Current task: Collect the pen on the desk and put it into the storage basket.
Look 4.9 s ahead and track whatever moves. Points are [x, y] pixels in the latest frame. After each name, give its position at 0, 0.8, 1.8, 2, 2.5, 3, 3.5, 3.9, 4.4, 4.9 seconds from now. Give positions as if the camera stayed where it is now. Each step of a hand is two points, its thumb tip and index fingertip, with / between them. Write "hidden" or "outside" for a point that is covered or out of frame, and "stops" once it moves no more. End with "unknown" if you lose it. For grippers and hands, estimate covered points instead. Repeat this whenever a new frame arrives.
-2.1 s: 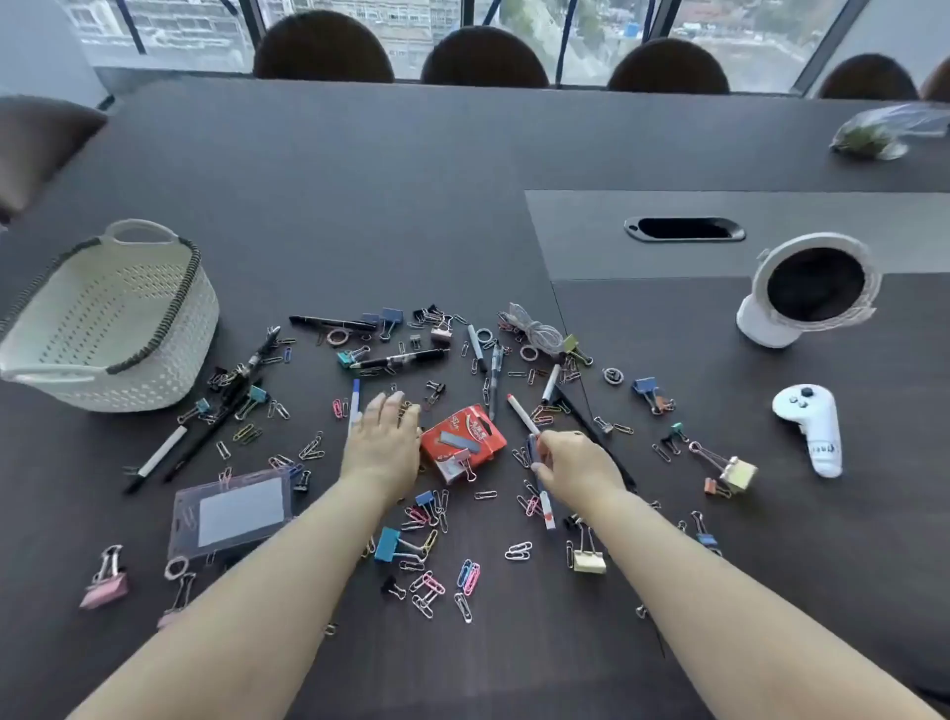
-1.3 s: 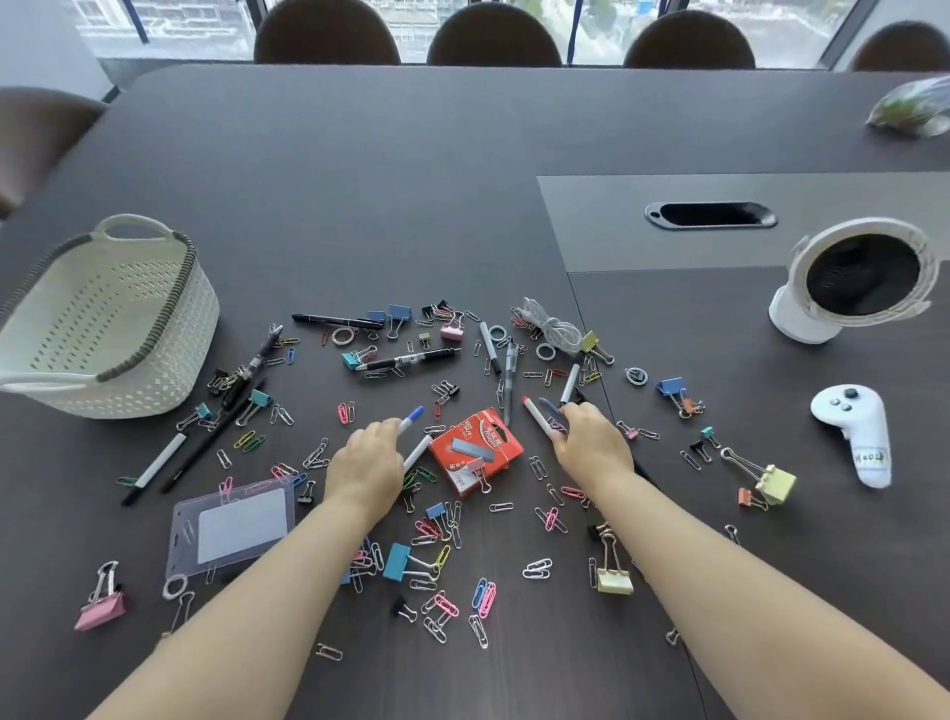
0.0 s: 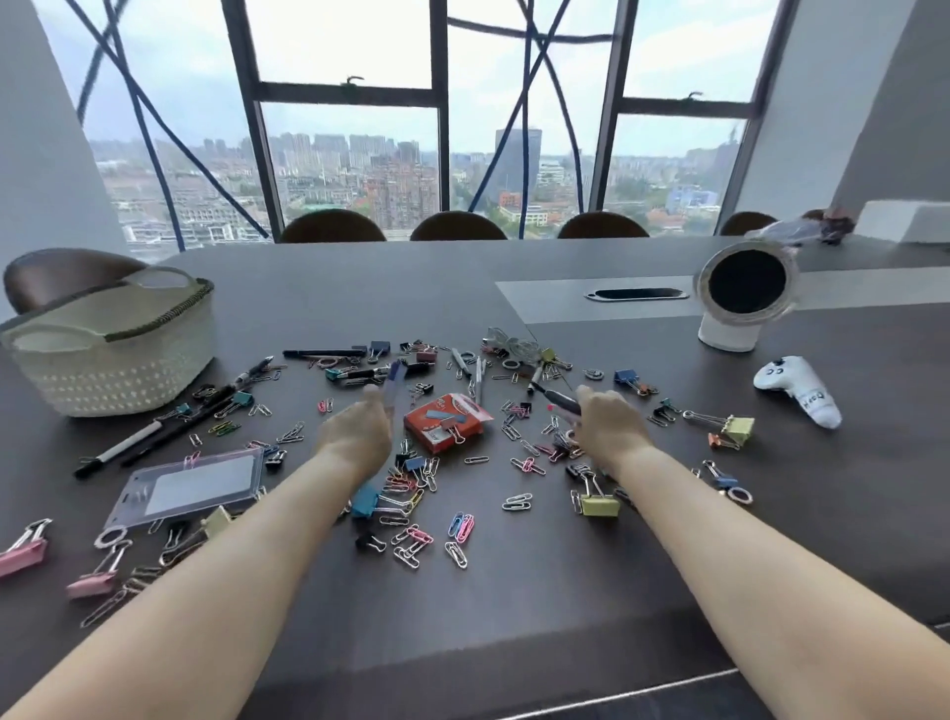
bunch of pens with blue-capped white pen: [390, 389] [484, 362] [375, 341] [378, 335] [376, 350] [208, 363] [131, 401] [111, 424] [189, 365] [246, 365]
bunch of black and red pens: [560, 399] [535, 354] [453, 343] [456, 337] [451, 357] [310, 359] [246, 376] [203, 414] [290, 353] [318, 350]
left hand: [384, 402]/[374, 413] [494, 376]/[461, 358] [370, 360]/[371, 365] [373, 353]/[368, 354] [376, 365]/[361, 373] [205, 382]/[196, 394] [143, 427]/[115, 430] [123, 446]/[82, 451] [187, 389]/[186, 391] [237, 383]/[226, 379]
right hand: [591, 405]/[583, 411] [529, 368]/[549, 365] [450, 351]/[461, 368] [454, 347]/[463, 349] [453, 373]/[465, 371] [324, 377]/[330, 372] [262, 380]/[259, 385] [204, 427]/[207, 418] [293, 359]/[310, 359] [338, 353]/[338, 353]

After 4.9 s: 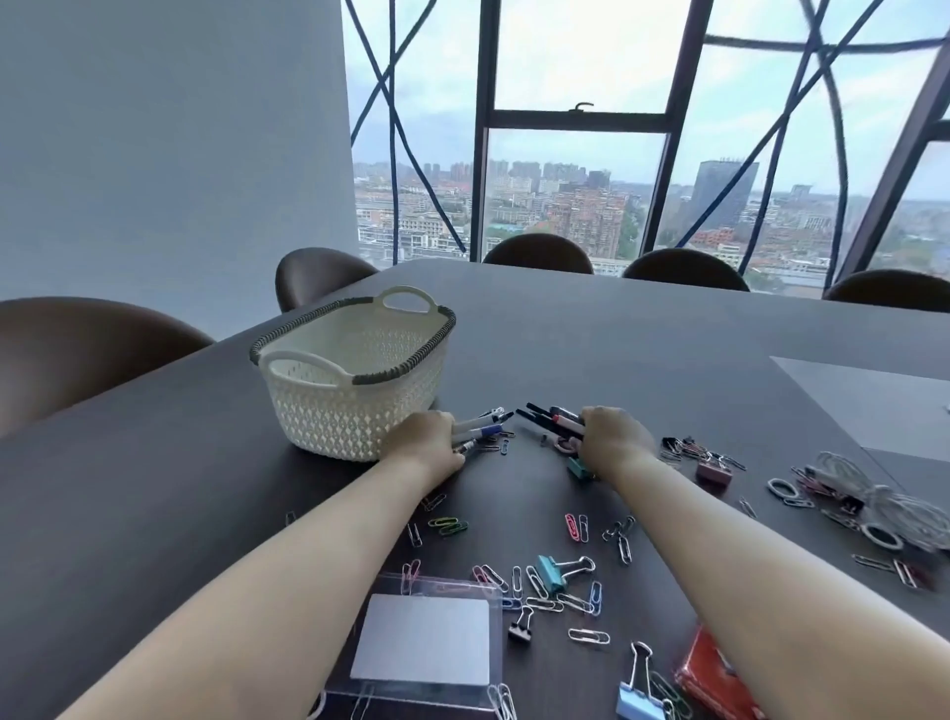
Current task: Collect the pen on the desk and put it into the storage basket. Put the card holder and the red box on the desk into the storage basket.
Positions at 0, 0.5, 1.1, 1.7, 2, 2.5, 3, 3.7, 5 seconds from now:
bunch of pens with blue-capped white pen: [477, 429] [455, 352] [130, 479] [36, 427] [113, 428] hidden hidden hidden hidden
bunch of black and red pens: [557, 423] [553, 397] [448, 403] [250, 427] [318, 419] [95, 389] hidden hidden hidden
white perforated storage basket: [356, 377] [356, 377] [212, 447] [73, 546] [73, 546] outside [29, 566] [100, 508] [100, 508]
clear card holder: [420, 640] [420, 640] [420, 640] [420, 640] [420, 640] [420, 640] [420, 640] [420, 640] [560, 634]
left hand: [463, 450]/[450, 439] [432, 376]/[416, 360] [101, 530]/[91, 526] [9, 473]/outside [112, 492]/[106, 427] outside outside outside/[276, 614] [553, 716]/[498, 598]
right hand: [584, 435]/[581, 432] [566, 427]/[571, 433] [463, 433]/[458, 444] [253, 454]/[255, 483] [321, 447]/[331, 469] [74, 416]/[89, 440] outside/[40, 449] [385, 601]/[362, 563] outside/[758, 628]

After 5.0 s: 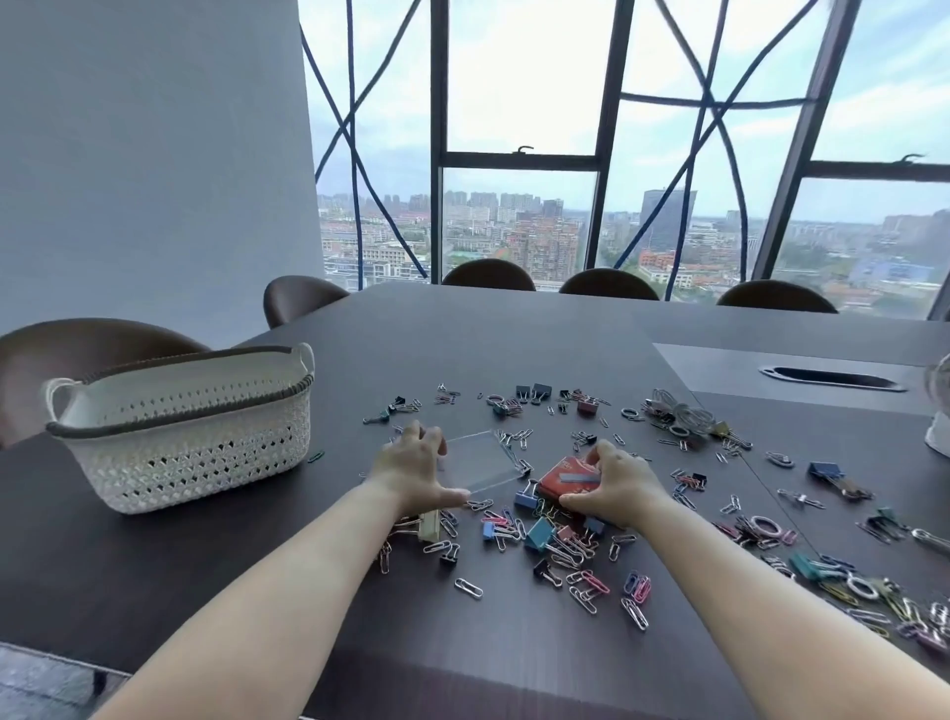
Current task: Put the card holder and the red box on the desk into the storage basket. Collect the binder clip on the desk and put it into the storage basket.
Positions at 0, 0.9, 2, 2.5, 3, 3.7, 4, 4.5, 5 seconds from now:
red staple box: [570, 480] [281, 353] hidden hidden hidden hidden hidden hidden hidden
large teal binder clip: [540, 534] [540, 534] [540, 534] [558, 549] [567, 493] [566, 476] [522, 411] [352, 359] [263, 340]
pale yellow binder clip: [429, 526] [429, 526] [428, 522] [523, 521] [521, 485] stops
left hand: [470, 496]/[443, 453] [167, 381]/[167, 392] [419, 530]/[403, 469] [551, 585]/[516, 486] [530, 506]/[514, 441] [501, 457]/[495, 447] [415, 397]/[402, 402] [260, 377]/[240, 347] [176, 383]/[175, 383]
right hand: [558, 500]/[585, 463] [282, 379]/[316, 341] [493, 444]/[491, 444] [587, 641]/[606, 519] [552, 508]/[564, 453] [551, 480]/[567, 465] [503, 415]/[520, 407] [326, 363]/[342, 359] [235, 344]/[251, 337]

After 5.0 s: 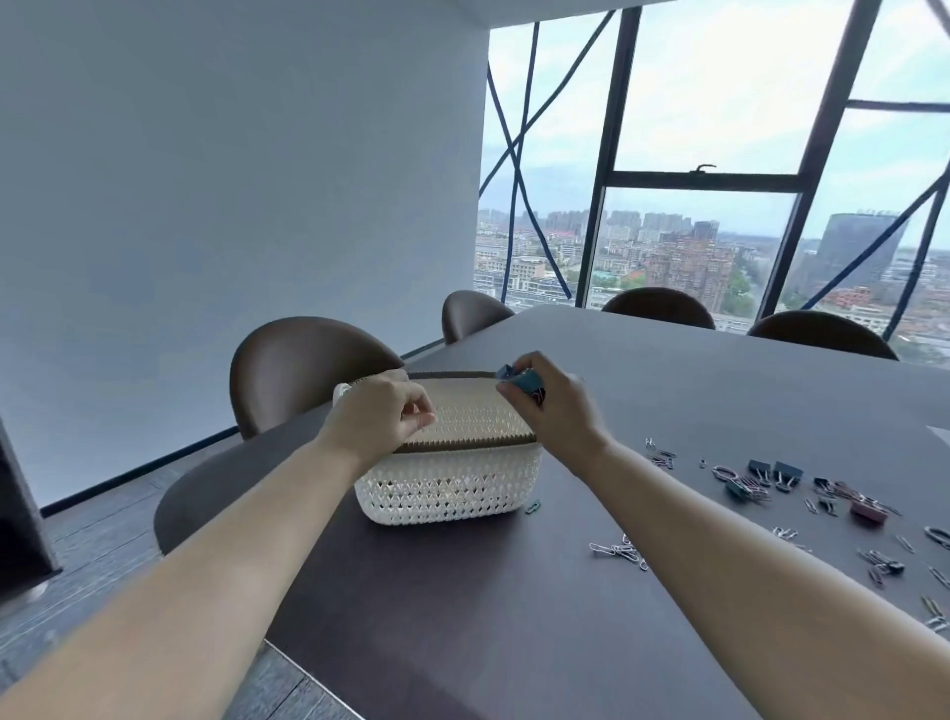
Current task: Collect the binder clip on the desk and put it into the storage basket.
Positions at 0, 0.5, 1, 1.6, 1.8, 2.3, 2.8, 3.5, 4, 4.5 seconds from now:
large teal binder clip: [524, 382] [470, 374] hidden hidden hidden hidden hidden hidden hidden hidden
pale yellow binder clip: [765, 587] [765, 587] [765, 587] [765, 587] [765, 587] [761, 558] [749, 540] hidden hidden hidden
handful of dark binder clips: hidden hidden hidden hidden hidden hidden [798, 566] [657, 379] [545, 362] hidden
left hand: [434, 413]/[430, 412] [425, 459]/[372, 469] [426, 461]/[391, 447] [657, 563]/[615, 507] [740, 647]/[704, 539] [734, 566]/[678, 484] [726, 545]/[698, 535] [573, 376]/[542, 385] [475, 388]/[436, 421] [458, 475]/[400, 459]
right hand: [498, 384]/[509, 376] [446, 373]/[449, 378] [508, 392]/[482, 395] [771, 557]/[745, 523] [817, 591]/[822, 546] [766, 583]/[777, 520] [782, 549]/[789, 547] [640, 370]/[654, 387] [524, 351]/[535, 363] [468, 378]/[474, 411]

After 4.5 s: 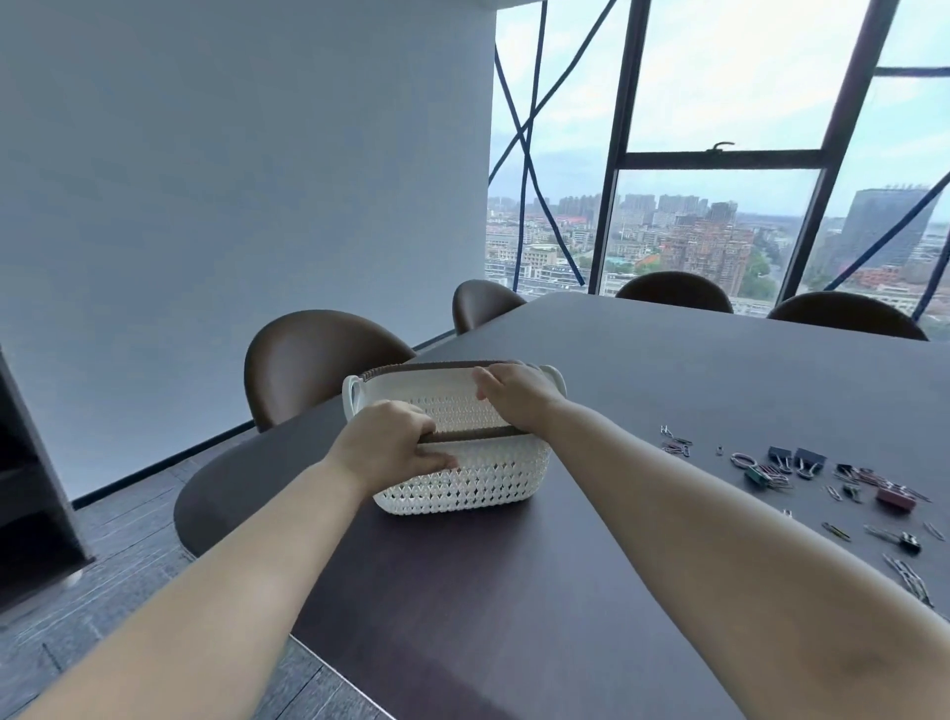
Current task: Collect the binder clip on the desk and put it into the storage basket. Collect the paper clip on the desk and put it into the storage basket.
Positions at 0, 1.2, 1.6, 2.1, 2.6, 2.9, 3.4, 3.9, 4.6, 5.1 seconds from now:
white perforated storage basket: [457, 441] [439, 430] [439, 430] [439, 430] [439, 430] [439, 430] [439, 430] [439, 430] [459, 438] [459, 434]
handful of colored paper clips: hidden hidden hidden hidden [913, 566] [901, 550] [878, 520] [606, 376] hidden hidden
left hand: [468, 466]/[410, 450] [926, 687]/[828, 569] [876, 593]/[794, 493] [815, 511]/[786, 463] [820, 548]/[815, 539] [825, 571]/[798, 546] [774, 522]/[757, 484] [504, 394]/[489, 361] [449, 426]/[405, 451] [451, 439]/[420, 422]
right hand: [477, 368]/[485, 401] outside [918, 588]/outside [856, 517]/[860, 474] [882, 560]/[895, 558] [908, 580]/[916, 561] [844, 517]/[847, 523] [578, 374]/[579, 377] [475, 373]/[478, 392] [504, 366]/[500, 383]

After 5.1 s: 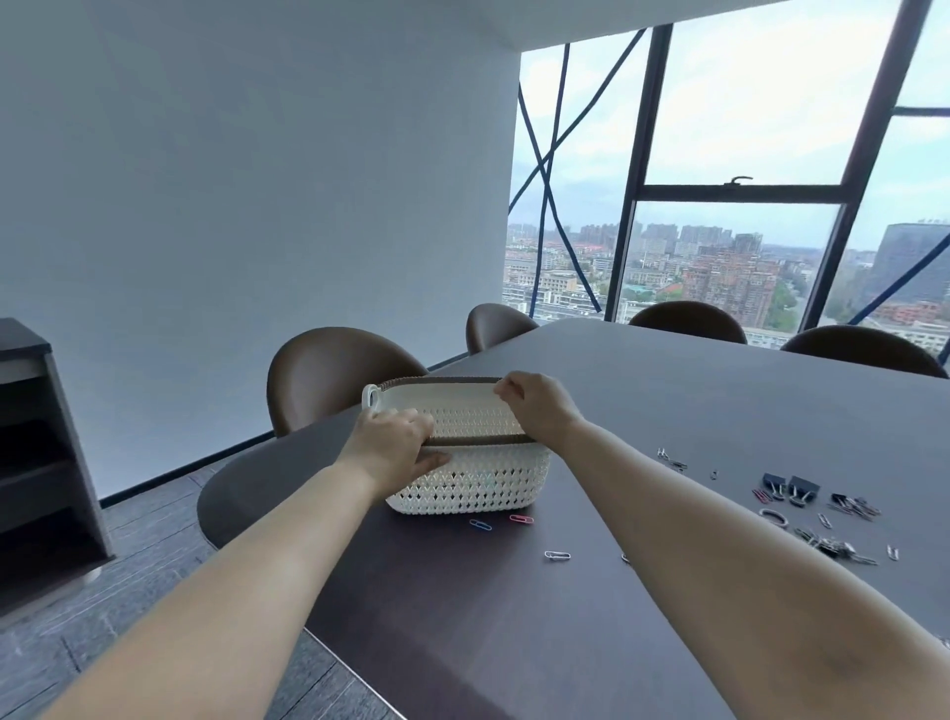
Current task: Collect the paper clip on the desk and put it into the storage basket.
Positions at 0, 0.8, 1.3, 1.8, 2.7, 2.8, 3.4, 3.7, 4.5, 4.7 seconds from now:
handful of mixed clips: hidden hidden outside outside outside outside outside [727, 421] [568, 398] [505, 364]
left hand: [450, 447]/[422, 431] [633, 589]/[602, 527] outside/[903, 636] outside outside outside [830, 537]/[804, 556] [616, 377]/[589, 397] [501, 402]/[468, 424] [475, 417]/[434, 457]
right hand: [501, 382]/[498, 397] [766, 579]/[753, 572] outside outside outside outside outside [720, 402]/[709, 436] [567, 375]/[561, 407] [504, 329]/[501, 367]

